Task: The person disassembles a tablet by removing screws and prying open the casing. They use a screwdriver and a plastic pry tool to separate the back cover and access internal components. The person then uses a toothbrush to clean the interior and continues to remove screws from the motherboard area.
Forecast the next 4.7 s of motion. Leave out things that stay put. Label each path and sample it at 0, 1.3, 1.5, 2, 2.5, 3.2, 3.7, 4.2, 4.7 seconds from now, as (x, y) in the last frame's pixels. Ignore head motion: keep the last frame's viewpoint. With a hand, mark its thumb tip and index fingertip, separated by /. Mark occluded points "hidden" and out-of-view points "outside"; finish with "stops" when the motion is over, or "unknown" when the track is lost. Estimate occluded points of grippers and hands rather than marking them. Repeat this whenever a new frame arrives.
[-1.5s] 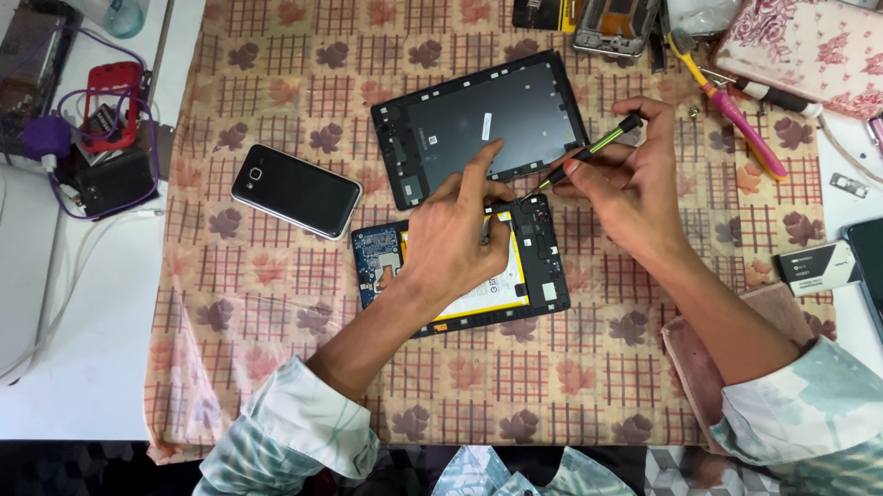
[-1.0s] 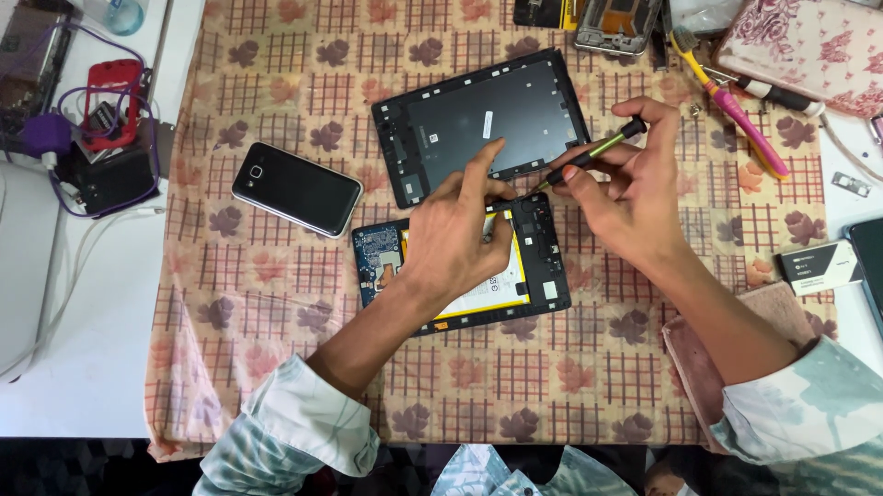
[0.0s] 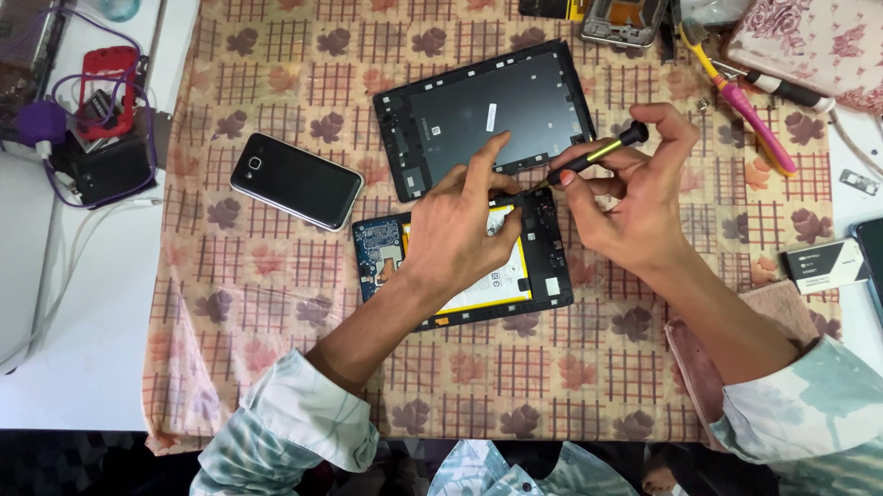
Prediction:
black and green precision screwdriver: (593, 156) (568, 161) (564, 161) (543, 157) (525, 156) (526, 154) (529, 167) (519, 170) (519, 156)
right hand: (574, 177)/(630, 122) (563, 177)/(604, 131) (559, 180)/(599, 126) (537, 183)/(555, 130) (521, 180)/(537, 126) (532, 179)/(548, 122) (510, 195)/(548, 154) (525, 191)/(539, 145) (530, 179)/(538, 133)

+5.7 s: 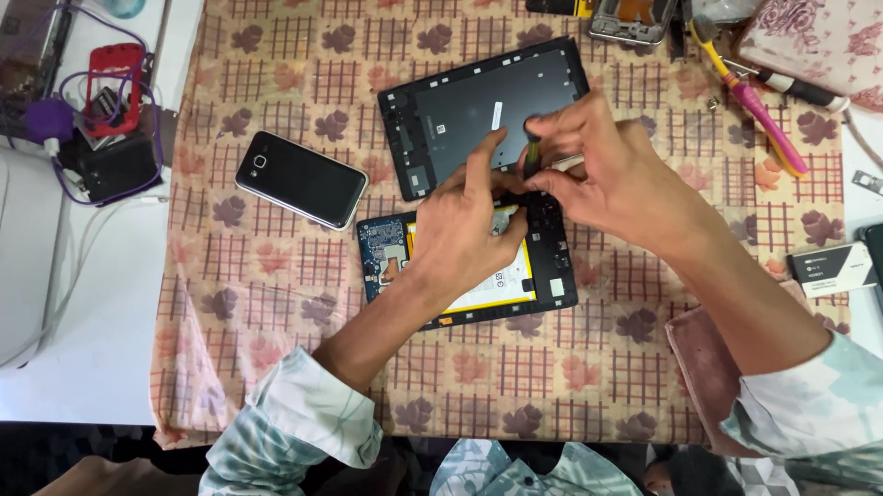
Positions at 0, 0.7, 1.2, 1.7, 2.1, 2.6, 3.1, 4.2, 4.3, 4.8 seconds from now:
black and green precision screwdriver: (531, 156) (570, 108) (559, 114) (576, 106) (574, 107) (574, 108) (572, 109) (540, 140) (527, 150) (560, 114)
left hand: (519, 213)/(499, 129) (478, 187)/(447, 104) (487, 189)/(449, 107) (503, 179)/(450, 104) (501, 173)/(452, 104) (499, 175)/(451, 105) (496, 179)/(452, 106) (494, 188)/(456, 109) (493, 189)/(458, 113) (496, 190)/(461, 106)
right hand: (534, 182)/(548, 126) (560, 112)/(626, 84) (546, 123)/(608, 93) (565, 108)/(633, 75) (568, 106)/(630, 68) (564, 109)/(628, 67) (558, 114)/(626, 78) (529, 159)/(578, 114) (520, 173)/(557, 129) (546, 142)/(600, 79)

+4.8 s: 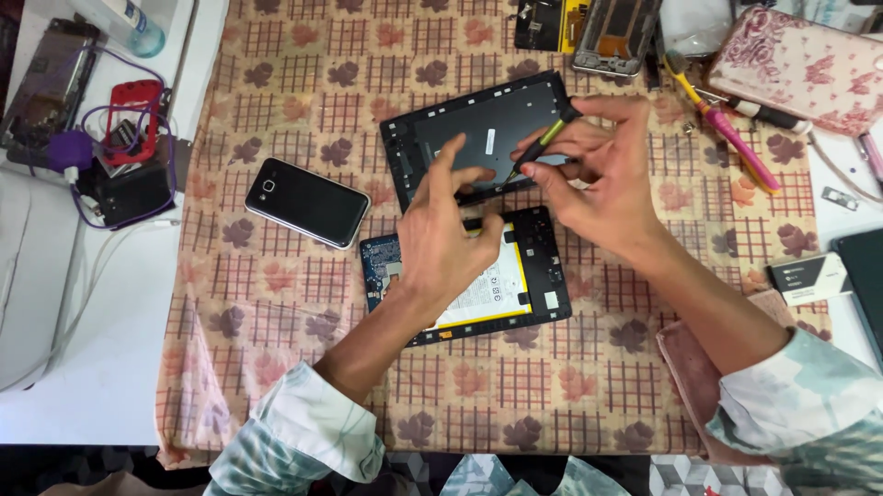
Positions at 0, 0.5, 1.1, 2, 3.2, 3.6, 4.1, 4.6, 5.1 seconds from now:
black and green precision screwdriver: (542, 142) (585, 138) (589, 194) (559, 246) (552, 257) stops
left hand: (487, 212)/(454, 136) (479, 227)/(483, 155) (542, 280)/(522, 166) (540, 285)/(521, 167) stops
right hand: (532, 168)/(576, 112) (565, 161)/(620, 102) (581, 219)/(607, 153) (556, 277)/(563, 212) (545, 282)/(551, 226) stops

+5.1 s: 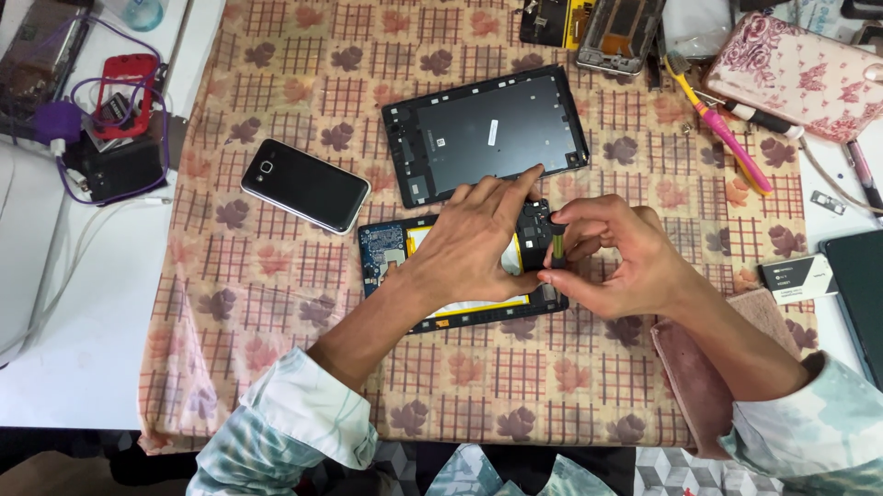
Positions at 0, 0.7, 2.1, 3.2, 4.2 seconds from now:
black and green precision screwdriver: (557, 248) (559, 253) (591, 288) (573, 268) (585, 251)
opened tablet with exposed battery: (464, 270) (464, 270) (464, 270) (463, 264) (467, 246)
left hand: (535, 285)/(530, 165) (537, 282)/(528, 166) (537, 288)/(532, 175) (511, 316)/(504, 208) (515, 299)/(508, 195)
right hand: (551, 274)/(562, 216) (554, 278)/(566, 224) (580, 305)/(611, 276) (566, 284)/(592, 245) (579, 273)/(606, 229)

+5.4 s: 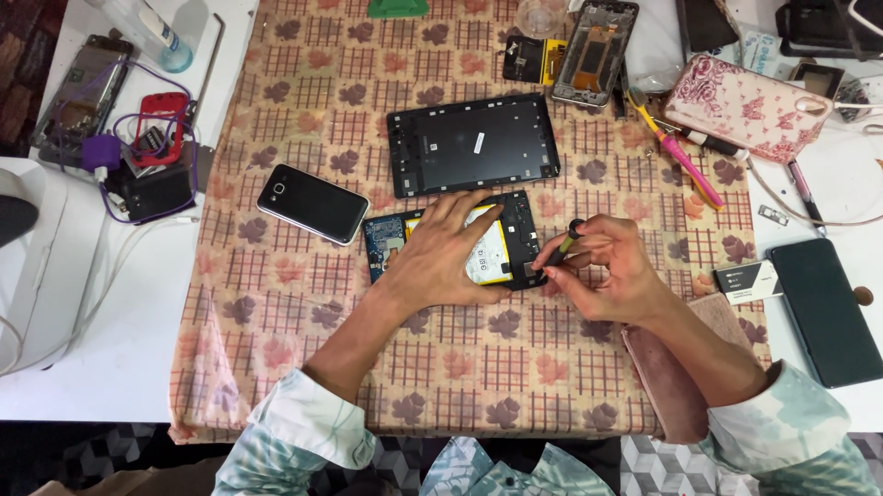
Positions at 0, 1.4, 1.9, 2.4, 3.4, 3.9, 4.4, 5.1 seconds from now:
black and green precision screwdriver: (561, 249) (532, 280) (548, 257) (551, 257) (550, 259) (560, 257) (545, 271) (553, 269)
left hand: (500, 301)/(491, 207) (497, 302)/(494, 206) (499, 301)/(495, 208) (501, 299)/(495, 206) (502, 303)/(497, 212) (477, 226)/(464, 190) (462, 183)/(476, 175) (460, 187)/(473, 175)
right hand: (556, 273)/(580, 231) (545, 298)/(534, 281) (542, 288)/(559, 243) (546, 275)/(555, 239) (549, 285)/(568, 245) (552, 291)/(586, 244) (541, 293)/(566, 263) (544, 292)/(580, 257)

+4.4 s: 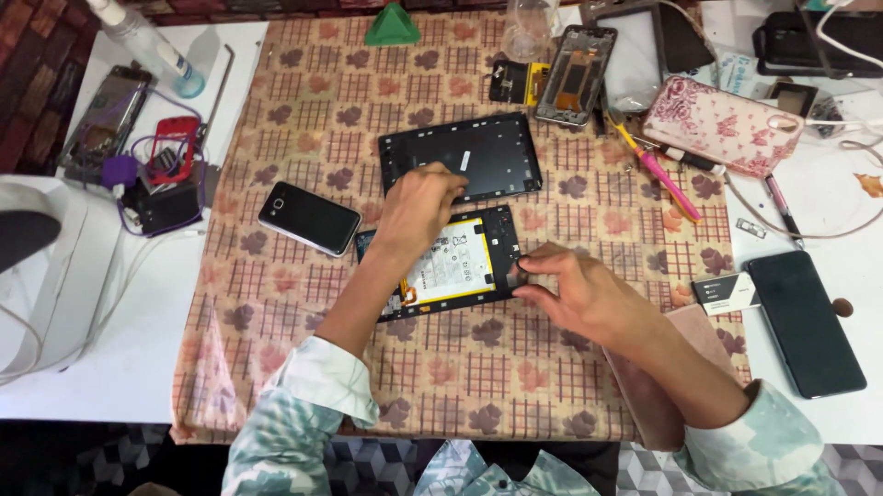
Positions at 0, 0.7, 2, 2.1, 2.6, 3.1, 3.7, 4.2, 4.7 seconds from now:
black and green precision screwdriver: (524, 271) (533, 269) (522, 271) (522, 276) (517, 269) (559, 230) (575, 233) (569, 240) (566, 238)
left hand: (449, 191)/(462, 184) (447, 195)/(459, 184) (446, 194)/(446, 198) (459, 191)/(448, 192) (477, 193)/(464, 201) (487, 219)/(497, 226) (493, 229)/(502, 213) stops
right hand: (522, 293)/(543, 263) (525, 292)/(557, 257) (523, 293)/(542, 263) (526, 290)/(530, 271) (520, 288)/(517, 264) (543, 249)/(591, 196) (571, 237)/(611, 226) (567, 249)/(605, 241) (562, 247)/(598, 234)

